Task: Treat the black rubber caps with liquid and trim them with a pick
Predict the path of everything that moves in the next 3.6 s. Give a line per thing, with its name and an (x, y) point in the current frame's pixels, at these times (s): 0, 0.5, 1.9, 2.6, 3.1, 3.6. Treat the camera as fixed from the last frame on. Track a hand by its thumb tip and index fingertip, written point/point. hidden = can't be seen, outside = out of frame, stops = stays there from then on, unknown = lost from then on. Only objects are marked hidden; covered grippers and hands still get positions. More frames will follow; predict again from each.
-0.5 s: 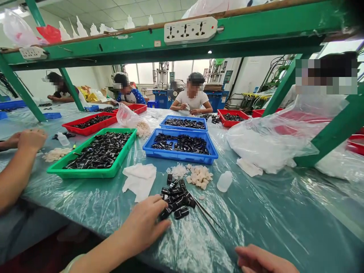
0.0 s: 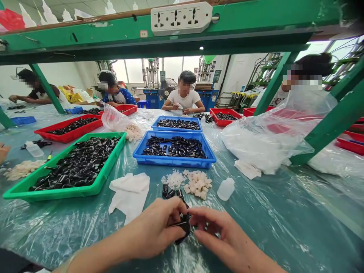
black rubber cap: (184, 225) (202, 204) (198, 212) (196, 210) (194, 210) (198, 216)
metal tweezers: hidden hidden hidden hidden (208, 227) (219, 201)
left hand: (180, 229)/(185, 223) (202, 204)/(204, 211) (201, 205)/(194, 223) (200, 203)/(195, 219) (200, 203)/(198, 217) (206, 216)/(204, 223)
right hand: (199, 231)/(188, 215) (204, 212)/(201, 205) (197, 224)/(198, 234) (204, 233)/(203, 232) (220, 231)/(220, 240) (220, 219)/(221, 224)

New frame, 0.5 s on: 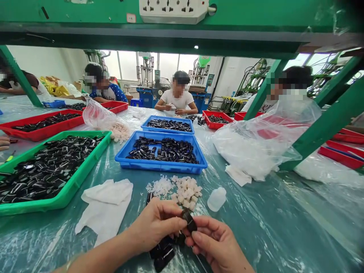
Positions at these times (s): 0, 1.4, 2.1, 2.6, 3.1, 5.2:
black rubber cap: (189, 222) (184, 232) (182, 230) (180, 230) (184, 239) (191, 262)
metal tweezers: hidden hidden hidden (196, 245) (208, 216) hidden
left hand: (189, 224)/(191, 231) (188, 225)/(179, 247) (187, 221)/(180, 242) (187, 222)/(184, 238) (193, 241)/(190, 247) (195, 260)/outside
right hand: (191, 234)/(189, 222) (182, 250)/(183, 259) (190, 258)/(189, 256) (209, 251)/(208, 262) (209, 239)/(210, 246) unknown

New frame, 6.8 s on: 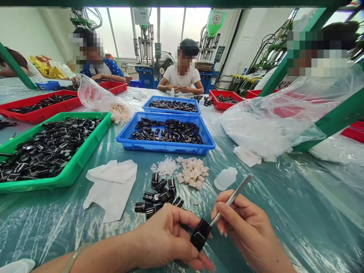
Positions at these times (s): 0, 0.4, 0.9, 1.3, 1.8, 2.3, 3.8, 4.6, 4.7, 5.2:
black rubber cap: (200, 235) (201, 235) (200, 235) (200, 235) (200, 236) (201, 236) (195, 220) (201, 237) (203, 240) (203, 246)
metal tweezers: (230, 201) (225, 200) (224, 199) (224, 199) (224, 200) (224, 200) (226, 207) (227, 223) stops
small white pad insert: hidden hidden hidden hidden hidden hidden hidden (204, 223) (207, 225) (224, 235)
left hand: (202, 259)/(213, 238) (206, 259)/(214, 242) (206, 259)/(214, 241) (207, 259)/(214, 242) (206, 259)/(215, 241) (206, 261)/(215, 242) (193, 195)/(206, 217) (214, 256)/(215, 243) (214, 259)/(217, 249) (213, 262)/(219, 239)
right hand: (218, 201)/(215, 203) (212, 203)/(211, 206) (210, 202)/(210, 207) (210, 202)/(210, 208) (210, 202)/(210, 208) (210, 203)/(210, 208) (213, 207)/(218, 217) (212, 233)/(193, 218) (212, 233)/(192, 222) (224, 238)/(230, 232)

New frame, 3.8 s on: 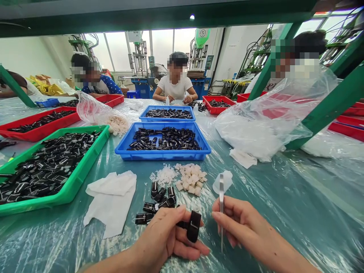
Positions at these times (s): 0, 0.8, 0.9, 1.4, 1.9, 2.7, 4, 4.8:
black rubber cap: (194, 227) (199, 244) (201, 246) (203, 253) (199, 249) (199, 242) (197, 231) (201, 242)
metal tweezers: (222, 211) (217, 231) stops
small translucent squeeze bottle: (222, 182) (222, 182) (222, 182) (222, 182) (222, 182) (222, 182) (224, 182) (219, 210)
small white pad insert: hidden (201, 229) (204, 230) (219, 238) (207, 252) (203, 238) hidden hidden
left hand: (189, 202)/(205, 223) (211, 261)/(213, 248) (212, 264)/(215, 255) (212, 268)/(217, 245) (215, 265)/(219, 247) (214, 256)/(223, 240) (209, 247)/(211, 237) (211, 258)/(216, 248)
right hand: (211, 213)/(216, 222) (210, 239)/(191, 225) (210, 239)/(189, 229) (220, 243)/(221, 235) (212, 256)/(206, 252) (213, 244)/(201, 239) (215, 186)/(217, 176) (233, 202)/(213, 201)

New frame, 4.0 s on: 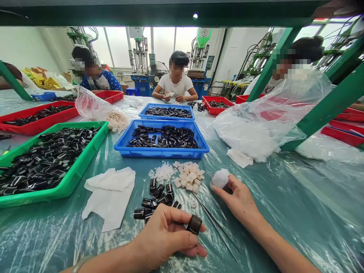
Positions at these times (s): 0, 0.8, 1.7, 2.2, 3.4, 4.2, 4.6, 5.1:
black rubber cap: (195, 225) (198, 235) (200, 238) (200, 238) (202, 246) stops
small translucent squeeze bottle: (221, 180) (216, 206) (217, 209) (217, 210) (218, 212) (220, 213) (218, 212) (215, 209)
left hand: (206, 239)/(207, 231) (208, 249)/(212, 240) (207, 252)/(212, 244) (207, 255)/(212, 244) (208, 262)/(216, 253) (208, 263)/(213, 254) (207, 265)/(214, 255) (210, 262)/(214, 253)
right hand: (212, 183)/(215, 174) (229, 198)/(210, 197) (231, 203)/(211, 203) (229, 201)/(211, 203) (223, 204)/(210, 207) (227, 209)/(211, 209) (226, 208)/(210, 208) (227, 204)/(209, 204)

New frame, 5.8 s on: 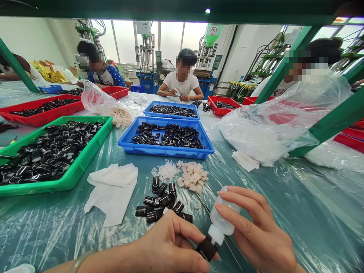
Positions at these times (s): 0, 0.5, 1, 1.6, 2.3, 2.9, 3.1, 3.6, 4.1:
black rubber cap: (207, 249) (206, 249) (199, 227) (188, 212) (195, 224) (199, 236) (198, 233) stops
small translucent squeeze bottle: (225, 215) (226, 216) (226, 196) (229, 183) stops
tiny translucent plug: (197, 206) (197, 206) (197, 206) (197, 206) (197, 206) (203, 230) (201, 226) (198, 226) (197, 225)
left hand: (213, 270)/(219, 258) (212, 269)/(218, 257) (211, 241)/(212, 234) (190, 201)/(198, 212) (209, 241)/(206, 228) (213, 254)/(219, 241) (211, 252)/(217, 243) (206, 247)/(212, 247) (206, 245)/(210, 247)
right hand: (233, 208)/(217, 210) (234, 209)/(217, 210) (225, 197)/(221, 182) (224, 182)/(237, 167) (208, 207)/(193, 201) (210, 233)/(201, 233) (211, 233)/(198, 230) (206, 231)/(194, 232) (205, 234)/(194, 232)

